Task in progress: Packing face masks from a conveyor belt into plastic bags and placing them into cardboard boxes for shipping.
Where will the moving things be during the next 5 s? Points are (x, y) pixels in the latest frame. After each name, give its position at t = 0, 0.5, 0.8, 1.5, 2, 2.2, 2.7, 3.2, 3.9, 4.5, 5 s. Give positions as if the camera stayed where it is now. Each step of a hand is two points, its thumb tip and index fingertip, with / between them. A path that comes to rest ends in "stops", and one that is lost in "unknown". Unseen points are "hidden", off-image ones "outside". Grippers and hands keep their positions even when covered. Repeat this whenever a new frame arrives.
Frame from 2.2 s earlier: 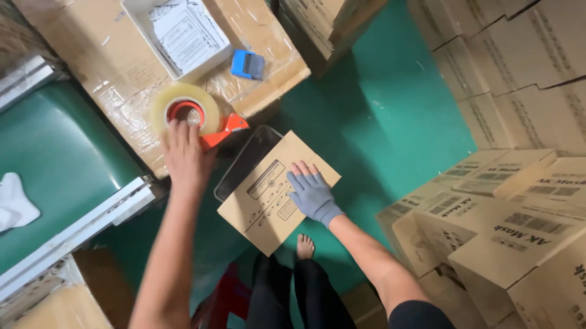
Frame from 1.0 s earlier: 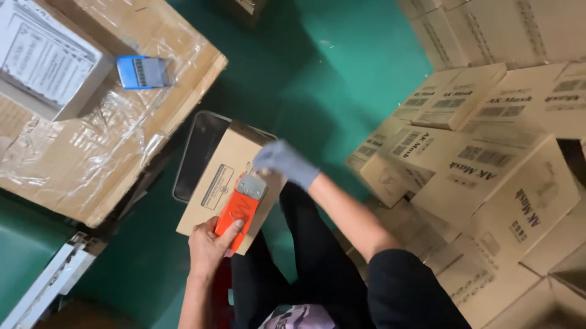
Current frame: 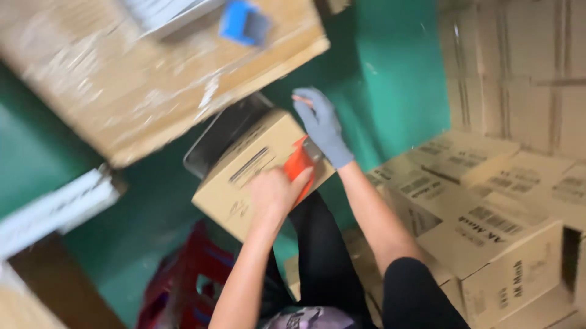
orange tape dispenser with clear tape roll: (298, 166) (241, 231) (193, 242) (211, 209) (201, 231) (197, 248) (155, 121) (130, 122) stops
small printed cardboard box: (259, 175) (261, 174) (255, 181) (257, 173) (258, 183) (266, 194) (266, 194) (266, 198) (254, 195) stops
blue stamp: (244, 24) (244, 24) (244, 24) (244, 24) (244, 24) (244, 24) (300, 142) (270, 41) (246, 55) stops
stack of white face masks: hidden hidden hidden hidden (26, 118) (26, 118) (26, 118) (26, 118) outside outside outside
left hand: (311, 171)/(284, 183) (268, 235)/(244, 229) (198, 250)/(183, 242) (214, 215)/(215, 203) (203, 202)/(199, 216) (192, 237)/(191, 257) (204, 147)/(167, 132) (247, 199)/(216, 177) outside outside outside
right hand: (300, 99)/(301, 88) (236, 171)/(244, 167) (229, 176)/(225, 159) (237, 170)/(231, 153) (240, 177)/(232, 161) (274, 88)/(293, 55) (291, 149)/(305, 127) (262, 51)/(278, 23) outside/(18, 48) outside/(4, 113) outside

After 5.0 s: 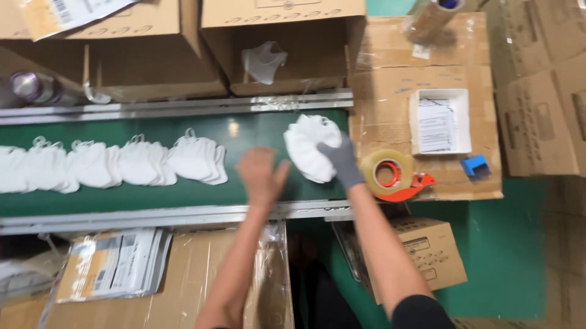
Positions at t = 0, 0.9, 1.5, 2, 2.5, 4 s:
stack of white face masks: (312, 148) (223, 173) (211, 201) (210, 251) (219, 276) (154, 272)
white and orange AK Mask plastic bag: (110, 265) (110, 265) (110, 265) (110, 265) (110, 264) (99, 292)
left hand: (288, 163)/(274, 154) (219, 178)/(215, 165) (212, 203)/(206, 176) (132, 248)/(128, 247) (129, 262)/(133, 257) (120, 283)/(118, 282)
right hand: (316, 146)/(322, 133) (241, 185)/(253, 156) (212, 205)/(218, 172) (216, 253)/(220, 236) (234, 275)/(235, 258) (166, 267)/(173, 250)

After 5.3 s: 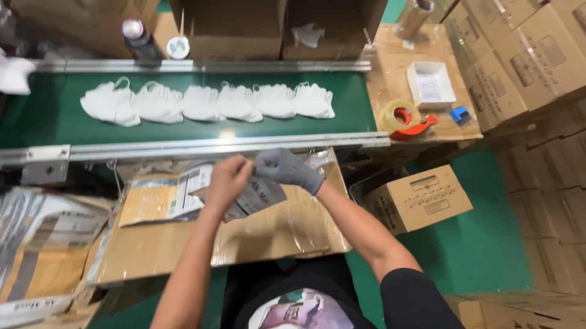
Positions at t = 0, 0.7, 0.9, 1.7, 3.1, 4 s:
white and orange AK Mask plastic bag: (245, 190) (282, 189) stops
stack of white face masks: (313, 101) (317, 95) (329, 84) (243, 84) (236, 113) (214, 144)
left hand: (248, 164)/(243, 166) (243, 150)/(240, 146) (241, 120)/(239, 118) (218, 115)/(215, 114) (242, 140)/(233, 123) (202, 194)/(200, 194)
right hand: (256, 172)/(263, 164) (315, 102)/(338, 104) (325, 97)/(335, 97) (247, 108)/(260, 102) (241, 139)/(247, 111) (234, 154)/(234, 150)

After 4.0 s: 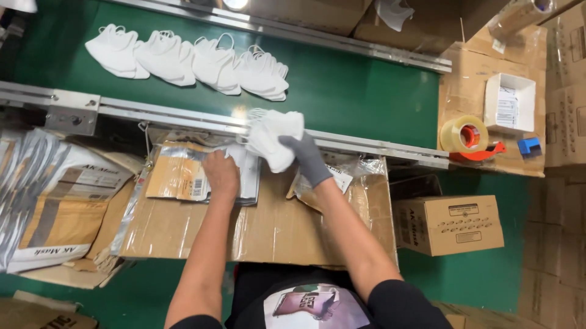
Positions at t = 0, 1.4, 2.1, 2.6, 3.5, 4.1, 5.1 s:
stack of white face masks: (273, 137) (278, 152) (288, 150) hidden hidden hidden hidden
white and orange AK Mask plastic bag: (197, 172) (225, 181) (278, 137) (286, 149) (303, 191) (285, 206) (314, 203)
stack of white face masks: (261, 73) (261, 73) (261, 73) (261, 73) (261, 73) (261, 73) (290, 55)
left hand: (234, 166)/(232, 164) (254, 176)/(253, 178) (302, 181)/(299, 180) (281, 192)/(278, 186) (287, 160)/(285, 154) (269, 170)/(267, 170) (299, 94)/(295, 81)
right hand: (282, 138)/(281, 129) (289, 162)/(290, 152) (291, 167)/(292, 160) (293, 157)/(294, 144) (308, 193)/(320, 184) (319, 211)/(320, 210) (288, 72)/(309, 66)

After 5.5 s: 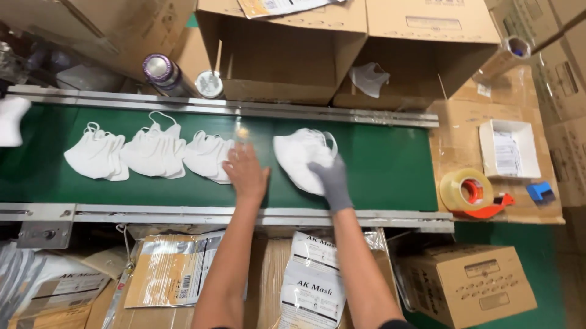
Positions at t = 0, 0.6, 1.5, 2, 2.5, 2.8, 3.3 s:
stack of white face masks: (304, 160) (270, 175) (330, 154) (198, 263) (187, 269) (269, 228) (279, 234)
yellow rubber band: hidden hidden hidden hidden (259, 234) (279, 261) (279, 261)
left hand: (268, 164)/(246, 145) (263, 197)/(248, 164) (198, 251)/(195, 254) (199, 266)/(196, 260) (261, 189)/(258, 189) (219, 210)/(216, 202) (217, 266)/(208, 255)
right hand: (309, 165)/(318, 150) (277, 189)/(281, 150) (314, 182)/(308, 164) (218, 248)/(212, 239) (221, 254)/(229, 236) (282, 219)/(288, 203) (294, 226)/(293, 208)

